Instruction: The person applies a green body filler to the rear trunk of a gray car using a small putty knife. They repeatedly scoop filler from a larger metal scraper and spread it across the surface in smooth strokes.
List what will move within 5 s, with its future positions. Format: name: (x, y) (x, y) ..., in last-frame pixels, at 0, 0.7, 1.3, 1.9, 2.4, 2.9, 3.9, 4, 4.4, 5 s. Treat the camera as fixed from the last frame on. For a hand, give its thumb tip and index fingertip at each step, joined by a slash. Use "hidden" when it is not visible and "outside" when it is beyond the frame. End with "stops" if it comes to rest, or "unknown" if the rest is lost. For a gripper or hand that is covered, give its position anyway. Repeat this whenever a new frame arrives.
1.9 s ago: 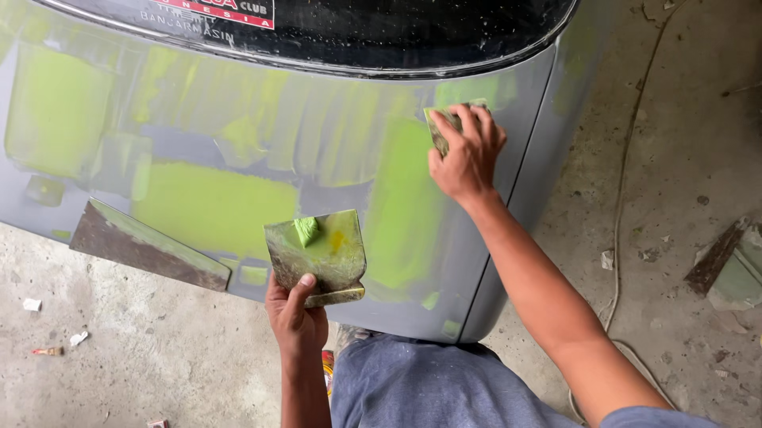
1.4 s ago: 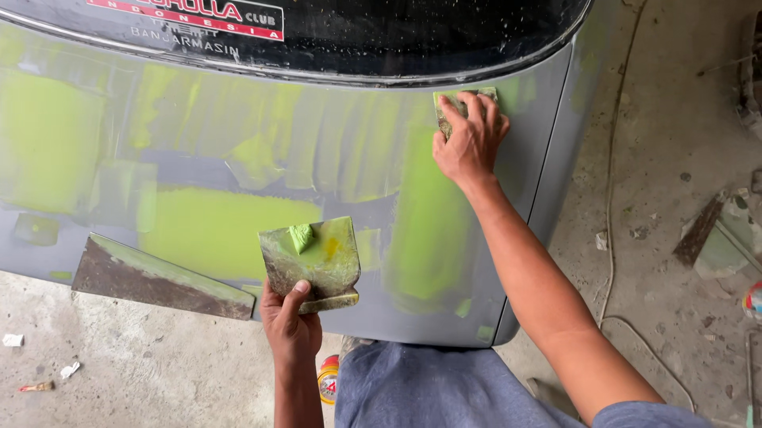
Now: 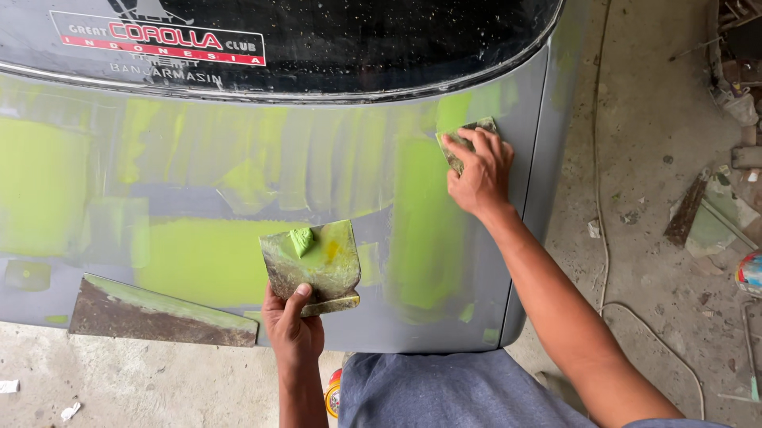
small metal putty knife: (464, 143) (477, 136) (484, 136) (480, 127) (506, 99) (504, 115) (518, 88) (518, 87) (514, 127) (511, 117)
square metal scraper with green filler blob: (311, 266) (313, 266) (322, 260) (317, 262) (318, 260) (323, 260) (320, 255) (322, 254) (334, 252) (329, 255)
left hand: (305, 286)/(291, 260) (306, 286)/(293, 259) (316, 280)/(304, 254) (313, 283)/(299, 256) (313, 281)/(298, 254) (318, 280)/(305, 252) (315, 276)/(298, 249) (317, 275)/(300, 248) (329, 271)/(317, 245) (323, 273)/(312, 248)
right hand: (459, 172)/(445, 139) (472, 153)/(458, 128) (475, 167)/(465, 132) (474, 154)/(458, 129) (495, 130)/(485, 94) (499, 144)/(486, 109) (512, 121)/(499, 88) (514, 121)/(499, 88) (507, 155)/(495, 123) (508, 142)/(492, 119)

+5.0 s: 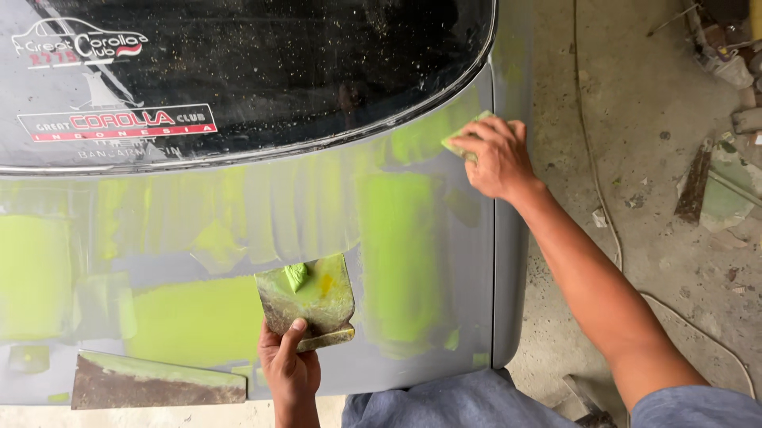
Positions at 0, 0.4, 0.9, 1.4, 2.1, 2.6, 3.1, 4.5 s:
small metal putty knife: (469, 137) (478, 106) (473, 138) (473, 107) (479, 243) (477, 208) (471, 242) (463, 269)
square metal scraper with green filler blob: (305, 302) (305, 300) (310, 298) (302, 299) (417, 263) (406, 275) (403, 254) (415, 299)
left hand: (300, 322)/(288, 298) (300, 321)/(286, 295) (305, 317)/(294, 294) (298, 319)/(284, 294) (398, 276)/(396, 266) (388, 289)/(382, 280) (384, 269)/(380, 259) (395, 314)/(390, 302)
right hand: (471, 161)/(451, 141) (484, 138)/(458, 110) (474, 165)/(455, 136) (472, 137)/(453, 109) (489, 261)/(464, 240) (479, 244)/(451, 216) (449, 287)/(460, 281) (464, 286)/(439, 277)

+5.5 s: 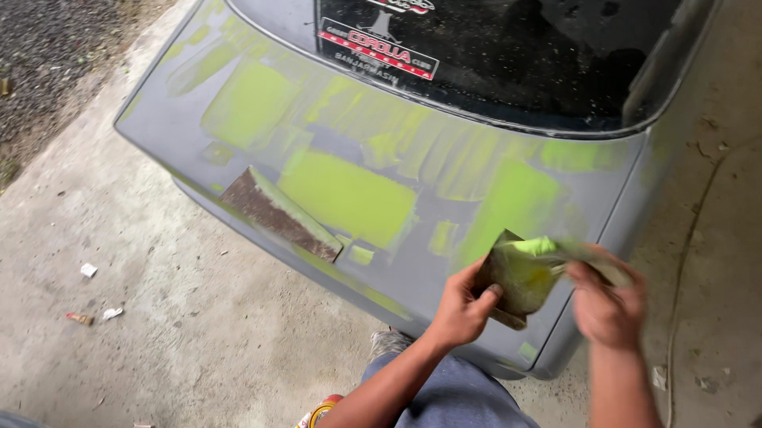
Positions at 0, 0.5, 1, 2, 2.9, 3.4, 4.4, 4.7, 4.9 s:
small metal putty knife: (583, 260) (543, 278) (550, 248) (325, 220) (327, 118) (344, 88) (321, 121) (351, 92) (343, 98)
square metal scraper with green filler blob: (519, 277) (488, 293) (442, 260) (270, 188) (205, 111) (211, 100) (212, 98) (214, 100) (216, 102)
left hand: (498, 286)/(509, 251) (479, 299)/(483, 290) (420, 270)/(426, 248) (261, 207)/(262, 175) (190, 111)/(199, 107) (197, 99)/(206, 96) (200, 97)/(206, 92) stops
right hand: (574, 270)/(582, 248) (573, 296)/(541, 288) (566, 278)/(563, 220) (321, 245)/(329, 211) (320, 129)/(343, 105) (332, 101)/(340, 76) (311, 138)/(313, 111) (343, 106)/(344, 83) (333, 111)/(334, 99)

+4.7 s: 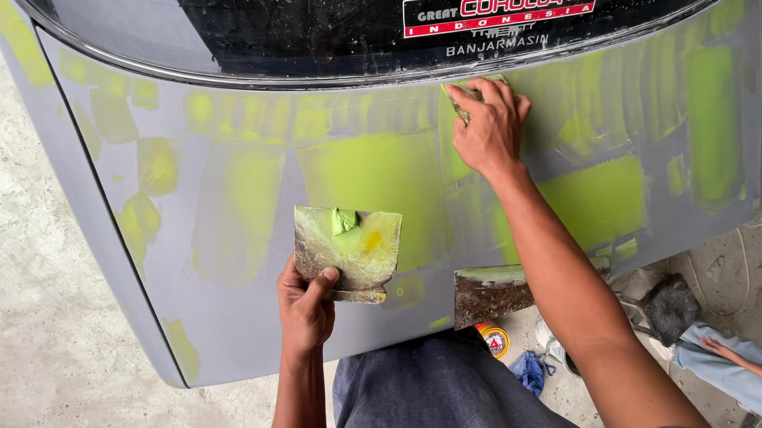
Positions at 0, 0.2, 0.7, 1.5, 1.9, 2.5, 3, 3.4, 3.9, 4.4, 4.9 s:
small metal putty knife: (472, 97) (467, 112) (476, 188) (492, 96) (492, 151) (504, 131) (489, 124) (496, 184) (517, 93) (521, 89) (520, 143)
square metal scraper with green filler blob: (346, 253) (353, 252) (370, 249) (362, 244) (374, 248) (364, 245) (372, 243) (387, 242) (376, 239) (377, 239) (389, 245)
left hand: (333, 269)/(325, 254) (338, 268)/(331, 254) (353, 263)/(347, 250) (346, 258)/(344, 241) (358, 264)/(352, 249) (348, 260)/(342, 246) (354, 259)/(353, 241) (368, 255)/(368, 240) (360, 253)/(359, 235) (360, 253)/(360, 236) (371, 260)/(367, 243)
right hand: (463, 122)/(449, 91) (465, 137)/(447, 120) (472, 215)/(455, 198) (485, 127)/(469, 94) (488, 181)/(468, 153) (500, 157)/(482, 125) (485, 150)/(467, 132) (491, 213)/(473, 192) (503, 128)/(494, 87) (511, 116)/(502, 80) (517, 171)/(498, 146)

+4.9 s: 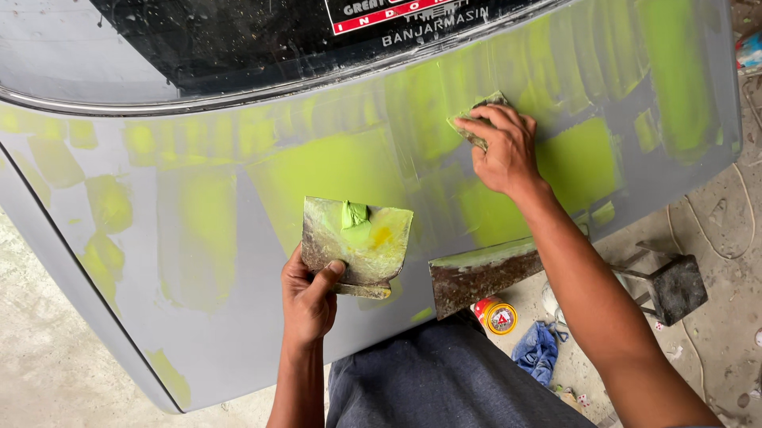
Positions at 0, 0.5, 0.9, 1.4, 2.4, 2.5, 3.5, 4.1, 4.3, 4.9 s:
small metal putty knife: (480, 119) (485, 175) (494, 123) (467, 90) (525, 232) (525, 225) (596, 285) (559, 254) (536, 259) (498, 66)
square metal scraper with green filler blob: (355, 245) (371, 251) (352, 252) (350, 249) (456, 255) (457, 256) (475, 268) (469, 254) (473, 256) (371, 216)
left hand: (339, 262)/(333, 247) (356, 267)/(349, 250) (336, 269)/(334, 250) (331, 267)/(329, 252) (434, 265)/(435, 254) (436, 267)/(436, 254) (446, 278)/(448, 265) (450, 269)/(465, 260) (460, 272)/(476, 249) (360, 243)/(361, 226)
right hand: (482, 148)/(458, 126) (486, 203)/(459, 181) (491, 149)/(476, 118) (467, 114)/(447, 99) (530, 255)/(511, 234) (528, 249)/(512, 227) (617, 317)/(624, 282) (536, 292)/(534, 264) (512, 291)/(503, 259) (492, 101)/(474, 64)

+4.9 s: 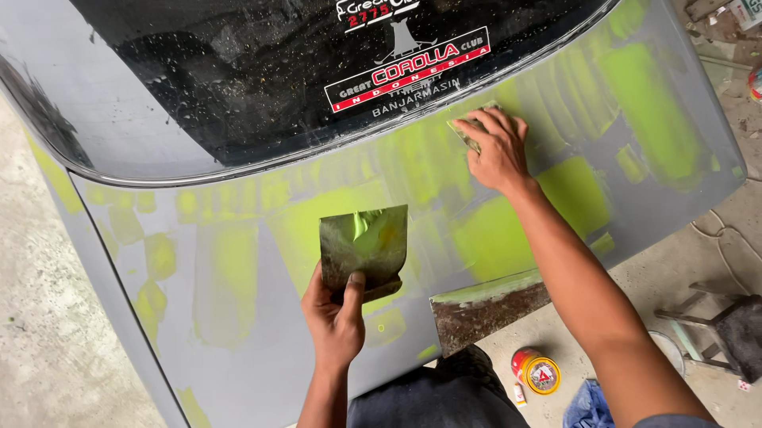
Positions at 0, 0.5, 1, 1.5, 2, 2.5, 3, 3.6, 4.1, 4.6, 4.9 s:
small metal putty knife: (476, 124) (471, 117) (490, 188) (489, 144) (470, 115) (473, 136) (484, 185) (491, 116) (487, 112) (502, 170) (507, 195)
square metal scraper with green filler blob: (363, 251) (360, 244) (382, 255) (370, 255) (362, 250) (377, 254) (387, 261) (379, 252) (377, 244) (391, 252) (400, 256)
left hand: (354, 274)/(356, 260) (353, 264)/(353, 250) (371, 273)/(374, 264) (361, 274)/(362, 266) (353, 269)/(355, 264) (366, 272)/(369, 266) (381, 279)/(385, 274) (368, 270)/(372, 263) (366, 261)/(370, 253) (382, 268)/(384, 258) (389, 273)/(393, 264)
right hand: (476, 152)/(455, 124) (471, 143)/(451, 120) (489, 216)/(470, 191) (489, 166)/(469, 137) (466, 143)/(449, 115) (474, 161)/(452, 146) (489, 208)/(468, 196) (487, 143)/(470, 114) (488, 134)/(469, 114) (505, 196)/(482, 174) (505, 222)/(486, 196)

